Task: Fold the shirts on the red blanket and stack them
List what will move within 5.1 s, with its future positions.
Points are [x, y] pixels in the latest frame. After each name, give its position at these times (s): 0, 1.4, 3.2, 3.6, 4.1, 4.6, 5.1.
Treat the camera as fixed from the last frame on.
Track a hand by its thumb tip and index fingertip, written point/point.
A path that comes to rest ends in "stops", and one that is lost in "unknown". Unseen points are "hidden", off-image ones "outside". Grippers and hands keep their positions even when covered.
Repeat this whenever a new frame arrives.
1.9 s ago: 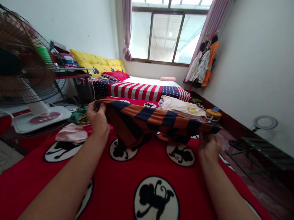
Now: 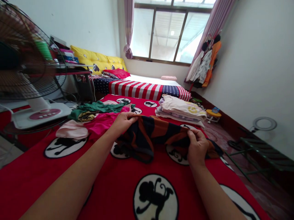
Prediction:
orange and navy striped shirt: [161, 131] [157, 125] [164, 134] [171, 134] [161, 138] [155, 130] [152, 138]
left hand: [140, 117]/[140, 116] [105, 99]/[106, 98] [135, 125]/[139, 127] [154, 127]/[150, 129] [144, 126]/[147, 108] unknown
right hand: [190, 130]/[189, 130] [214, 127]/[214, 128] [177, 146]/[183, 126] [178, 137]/[176, 132] [184, 133]/[183, 128] [242, 129]/[242, 123] [180, 135]/[182, 126]

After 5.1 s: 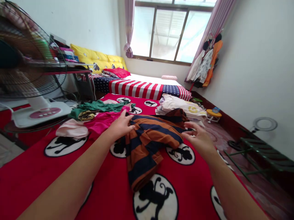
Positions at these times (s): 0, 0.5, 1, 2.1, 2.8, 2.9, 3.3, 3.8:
orange and navy striped shirt: [153, 137] [153, 139] [157, 164] [157, 173] [155, 161] [155, 162] [154, 164] [153, 169]
left hand: [134, 125]/[134, 114] [144, 147]/[149, 143] [117, 96]/[121, 100] [143, 136]/[146, 131] [126, 113]/[125, 106] [129, 115]/[128, 111] [137, 140]/[128, 138] [114, 99]/[115, 98]
right hand: [180, 134]/[183, 125] [168, 144]/[165, 140] [209, 140]/[198, 142] [198, 134]/[197, 132] [196, 132]/[202, 125] [195, 133]/[196, 131] [182, 148]/[186, 150] [204, 133]/[204, 130]

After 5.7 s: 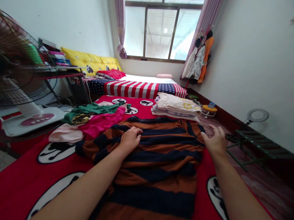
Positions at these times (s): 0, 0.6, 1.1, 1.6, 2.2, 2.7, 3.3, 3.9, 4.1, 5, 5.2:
orange and navy striped shirt: [154, 162] [152, 166] [150, 174] [156, 170] [163, 170] [156, 164] [158, 163] [166, 166] [166, 166] [151, 165] [150, 164]
left hand: [140, 135]/[143, 133] [141, 135]/[143, 134] [116, 175]/[120, 171] [108, 187]/[111, 192] [130, 189]/[138, 183] [126, 129]/[128, 130] [135, 144]/[135, 143] [128, 189]/[137, 182] [129, 190]/[134, 188] [125, 121]/[123, 115] [128, 122]/[127, 122]

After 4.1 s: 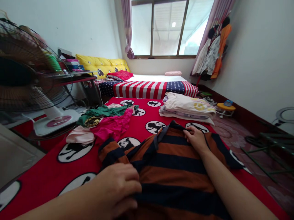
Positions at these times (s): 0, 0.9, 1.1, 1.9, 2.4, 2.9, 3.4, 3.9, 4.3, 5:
orange and navy striped shirt: [175, 174] [158, 170] [157, 169] [166, 161] [165, 164] [168, 166] [165, 170] [165, 174] [159, 176] [160, 166]
left hand: [135, 198]/[141, 197] [132, 123]/[130, 117] [135, 125]/[134, 124] [152, 124]/[149, 115] [152, 137]/[149, 127] unknown
right hand: [183, 130]/[184, 131] [183, 130]/[184, 129] [181, 131]/[182, 131] [190, 125]/[195, 121] [210, 141]/[211, 140] [229, 143]/[228, 138] [159, 155]/[160, 142] [159, 155]/[160, 142] unknown

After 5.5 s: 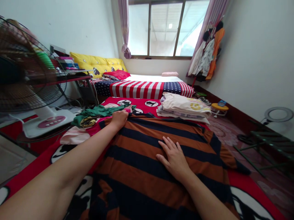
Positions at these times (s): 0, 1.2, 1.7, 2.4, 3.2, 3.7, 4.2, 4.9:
orange and navy striped shirt: [158, 166] [164, 159] [158, 165] [162, 159] [160, 171] [158, 173] [160, 171] [159, 162]
left hand: [127, 116]/[127, 118] [148, 112]/[148, 112] [155, 131]/[151, 121] [152, 133]/[147, 124] stops
right hand: [157, 155]/[158, 142] [157, 155]/[158, 142] [157, 155]/[158, 141] [171, 133]/[170, 125] [215, 186]/[213, 189] outside outside [171, 139]/[170, 131]

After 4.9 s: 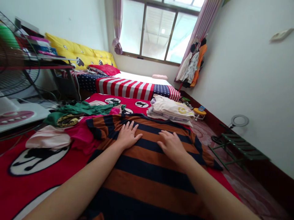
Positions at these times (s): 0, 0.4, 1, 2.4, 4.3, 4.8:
orange and navy striped shirt: [147, 164] [147, 161] [149, 163] [148, 159] [150, 163] [165, 164]
left hand: [142, 134]/[137, 125] [142, 135]/[137, 125] [105, 126]/[96, 120] [138, 114]/[137, 114] [100, 116]/[94, 118] [151, 132]/[152, 126]
right hand: [160, 141]/[159, 133] [146, 135]/[147, 128] [146, 135]/[146, 129] [146, 136]/[146, 129] [146, 136]/[146, 130] [162, 126]/[160, 123]

